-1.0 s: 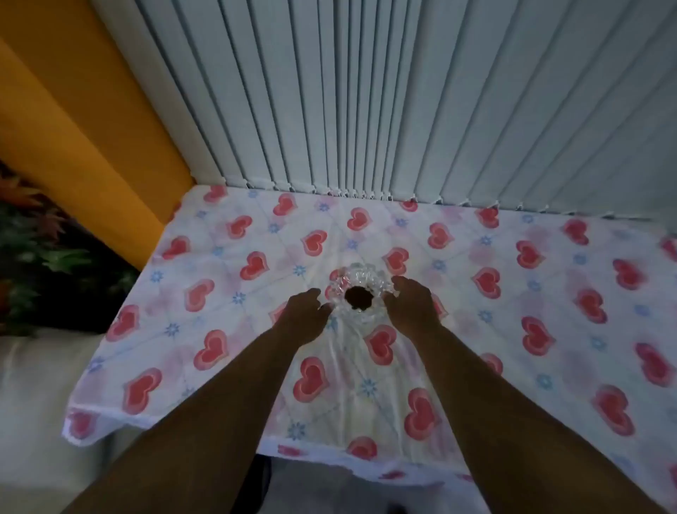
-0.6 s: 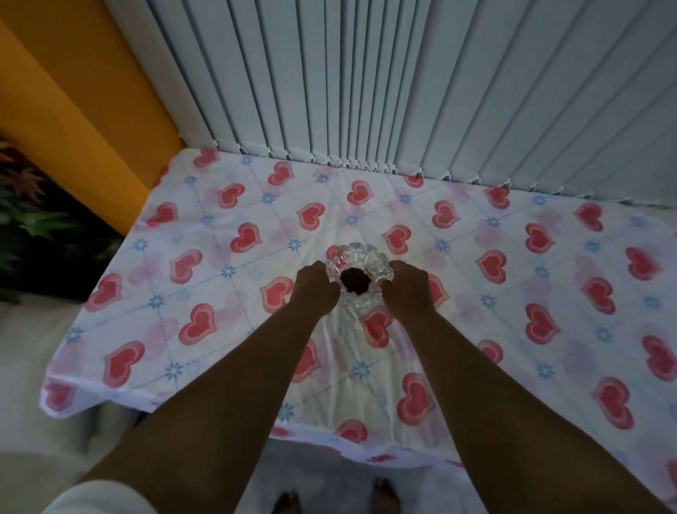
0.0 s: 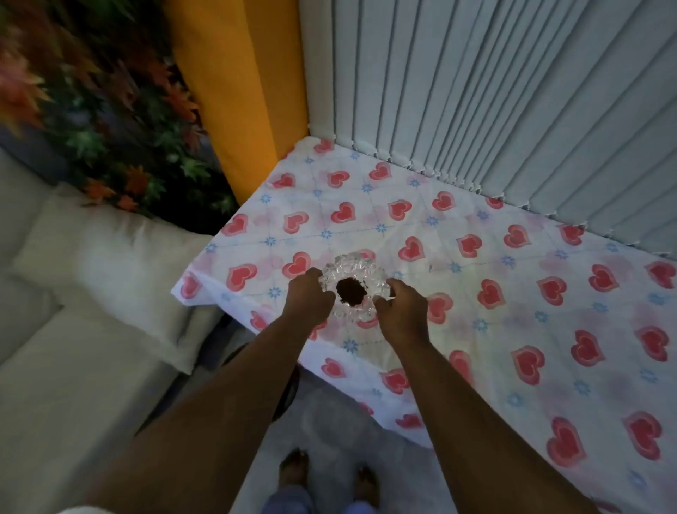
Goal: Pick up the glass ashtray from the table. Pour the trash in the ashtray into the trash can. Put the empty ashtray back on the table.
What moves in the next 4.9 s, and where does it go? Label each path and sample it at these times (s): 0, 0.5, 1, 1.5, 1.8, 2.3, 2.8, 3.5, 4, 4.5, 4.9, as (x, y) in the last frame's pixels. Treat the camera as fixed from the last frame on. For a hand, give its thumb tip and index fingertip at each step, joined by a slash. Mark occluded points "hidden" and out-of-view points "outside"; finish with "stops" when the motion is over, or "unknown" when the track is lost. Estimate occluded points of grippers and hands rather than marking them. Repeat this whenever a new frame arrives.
glass ashtray: (354, 287) (239, 375) (247, 399) (251, 384) (252, 390) (246, 396) (249, 394) (260, 380) (253, 385) (253, 384) (247, 386)
left hand: (328, 294)/(321, 276) (221, 387)/(216, 369) (232, 409)/(227, 396) (234, 386)/(235, 377) (227, 398)/(219, 387) (234, 398)/(218, 389) (237, 395)/(219, 387) (241, 393)/(222, 384) (262, 404)/(231, 382) (262, 402)/(232, 378) (257, 407)/(225, 379)
right hand: (374, 296)/(388, 281) (266, 374)/(266, 353) (258, 378)/(259, 388) (264, 365)/(240, 383) (240, 390)/(242, 386) (251, 411)/(235, 389) (254, 410)/(241, 384) (258, 370)/(254, 374) (261, 368)/(254, 373) (261, 407)/(258, 362) (255, 413)/(253, 364)

